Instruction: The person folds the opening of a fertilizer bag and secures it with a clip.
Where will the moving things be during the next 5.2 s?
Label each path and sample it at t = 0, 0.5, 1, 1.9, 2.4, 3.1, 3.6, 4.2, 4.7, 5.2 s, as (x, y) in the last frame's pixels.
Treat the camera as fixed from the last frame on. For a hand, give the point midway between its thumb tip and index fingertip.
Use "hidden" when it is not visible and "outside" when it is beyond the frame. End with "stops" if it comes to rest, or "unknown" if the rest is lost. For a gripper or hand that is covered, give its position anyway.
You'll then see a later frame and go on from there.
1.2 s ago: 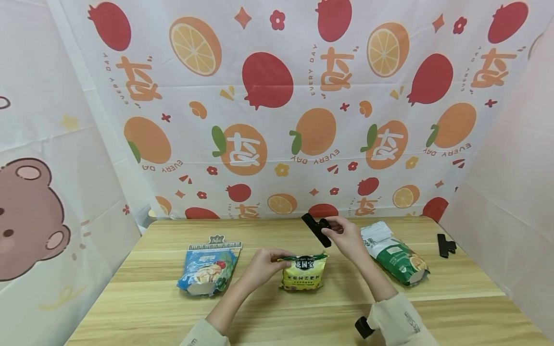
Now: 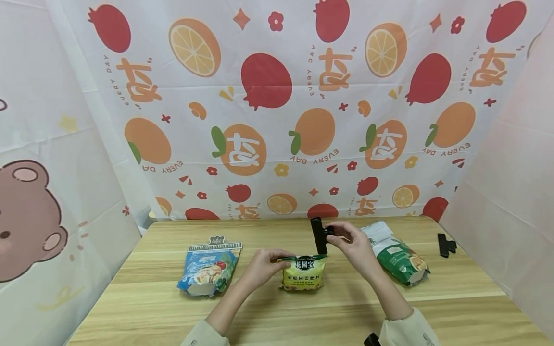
black bag clip: (321, 235) (318, 238) (310, 242) (299, 254) (298, 256) (298, 257) (298, 257) stops
right hand: (313, 231) (311, 237) (303, 241) (285, 254) (282, 258) (281, 259) (281, 259) (282, 256) (303, 249) (303, 260)

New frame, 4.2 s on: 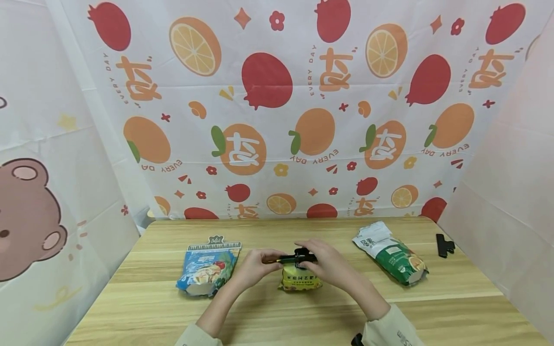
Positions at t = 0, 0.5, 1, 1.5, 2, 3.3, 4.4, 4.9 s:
yellow fertilizer bag: (301, 276) (302, 276) (301, 276) (301, 274) (301, 272) (299, 267) (290, 267) (291, 266)
black bag clip: (300, 256) (302, 256) (301, 255) (301, 255) (301, 253) (297, 243) (288, 244) (288, 244)
right hand: (282, 256) (302, 249) (303, 260) (303, 264) (300, 266) (297, 271) (288, 268) (288, 267)

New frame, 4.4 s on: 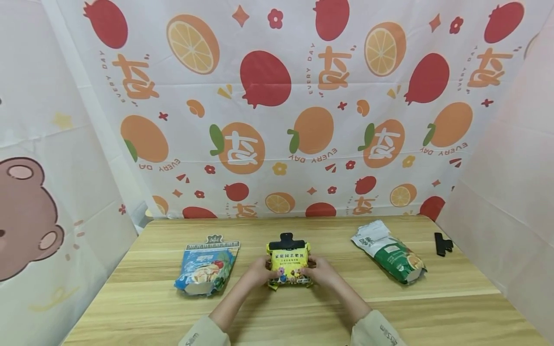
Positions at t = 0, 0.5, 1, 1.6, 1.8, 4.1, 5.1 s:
left hand: (261, 268) (263, 265) (265, 264) (264, 261) (264, 261) (373, 272) (367, 272)
right hand: (287, 267) (286, 266) (288, 264) (289, 263) (291, 264) (398, 253) (387, 253)

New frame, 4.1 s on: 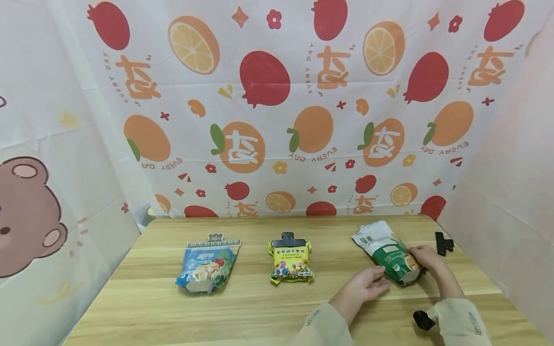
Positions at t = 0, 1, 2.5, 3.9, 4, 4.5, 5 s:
left hand: (372, 270) (366, 271) (362, 268) (356, 269) (357, 268) (366, 255) (368, 243)
right hand: (398, 252) (387, 252) (384, 249) (395, 251) (396, 252) (395, 247) (401, 237)

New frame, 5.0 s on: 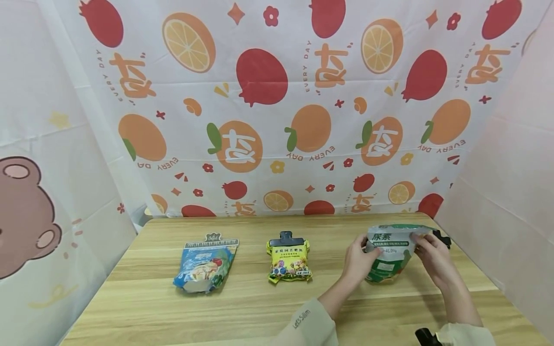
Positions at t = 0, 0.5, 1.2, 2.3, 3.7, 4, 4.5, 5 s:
left hand: (366, 242) (365, 237) (365, 232) (363, 230) (364, 235) (365, 232) (370, 239) (371, 243)
right hand: (399, 236) (404, 234) (405, 229) (401, 225) (381, 237) (382, 237) (379, 239) (379, 244)

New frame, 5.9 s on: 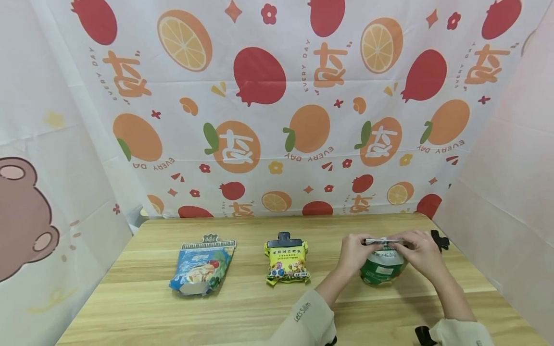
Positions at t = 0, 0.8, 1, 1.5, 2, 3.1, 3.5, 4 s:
right hand: (379, 245) (399, 238) (399, 240) (400, 240) (394, 239) (387, 242) (378, 243) (377, 241)

